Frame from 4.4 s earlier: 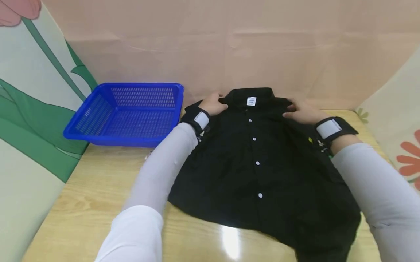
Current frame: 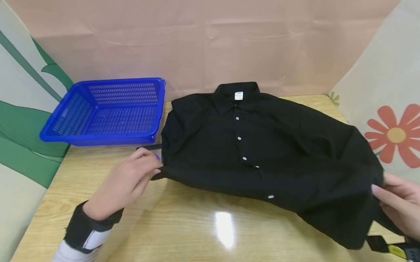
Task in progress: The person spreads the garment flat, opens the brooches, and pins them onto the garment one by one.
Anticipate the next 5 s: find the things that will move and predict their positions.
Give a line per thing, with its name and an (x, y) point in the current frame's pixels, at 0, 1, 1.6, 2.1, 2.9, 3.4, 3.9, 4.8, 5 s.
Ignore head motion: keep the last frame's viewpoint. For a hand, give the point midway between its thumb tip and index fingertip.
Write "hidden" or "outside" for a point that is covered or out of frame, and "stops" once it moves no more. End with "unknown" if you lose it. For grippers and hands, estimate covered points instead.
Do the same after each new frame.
black button-up shirt: (256, 154) (256, 167) (255, 167) (257, 168) (255, 167) stops
left hand: (172, 171) (204, 192) (180, 152) (177, 154) (153, 139) (80, 152) unknown

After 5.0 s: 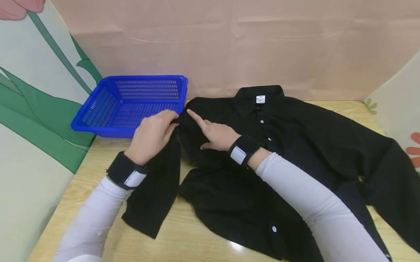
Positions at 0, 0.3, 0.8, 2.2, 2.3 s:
left hand: (190, 122) (208, 115) (192, 171) (234, 119) (234, 111)
right hand: (206, 130) (221, 131) unknown

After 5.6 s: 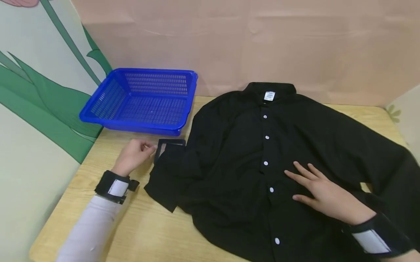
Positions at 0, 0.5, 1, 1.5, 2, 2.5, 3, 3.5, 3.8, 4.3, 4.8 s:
black-framed display case with purple brooch: (169, 148) (169, 149) (160, 150) (151, 150) stops
left hand: (166, 147) (166, 154) (159, 152) (149, 150) (144, 141) (151, 144) (161, 149) (162, 151) (163, 151) (158, 153) (156, 156)
right hand: (299, 185) (299, 186) (300, 186) (300, 185) (300, 185) (299, 185) (298, 185) (299, 185) (298, 185) (299, 184) (291, 170)

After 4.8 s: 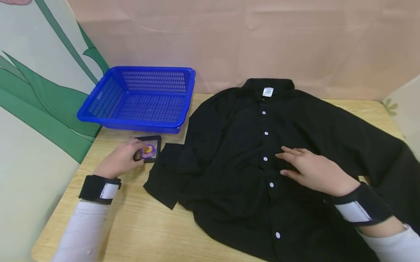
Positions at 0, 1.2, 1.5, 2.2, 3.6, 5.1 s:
right hand: (290, 165) (201, 147) (179, 145) (163, 142) (165, 150) (165, 151)

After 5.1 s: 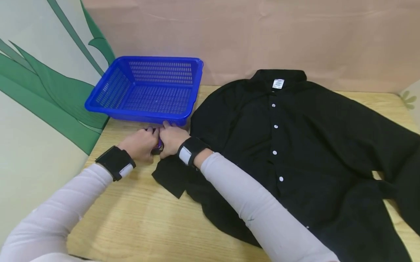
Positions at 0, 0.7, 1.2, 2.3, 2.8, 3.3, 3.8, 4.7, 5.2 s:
left hand: (165, 144) (166, 143) (166, 142) (153, 130) (149, 124) (144, 123) (142, 125) (154, 145) (162, 150)
right hand: (170, 145) (171, 145) (171, 145) (171, 140) (171, 137) (173, 135) (174, 135) (182, 137) (178, 145)

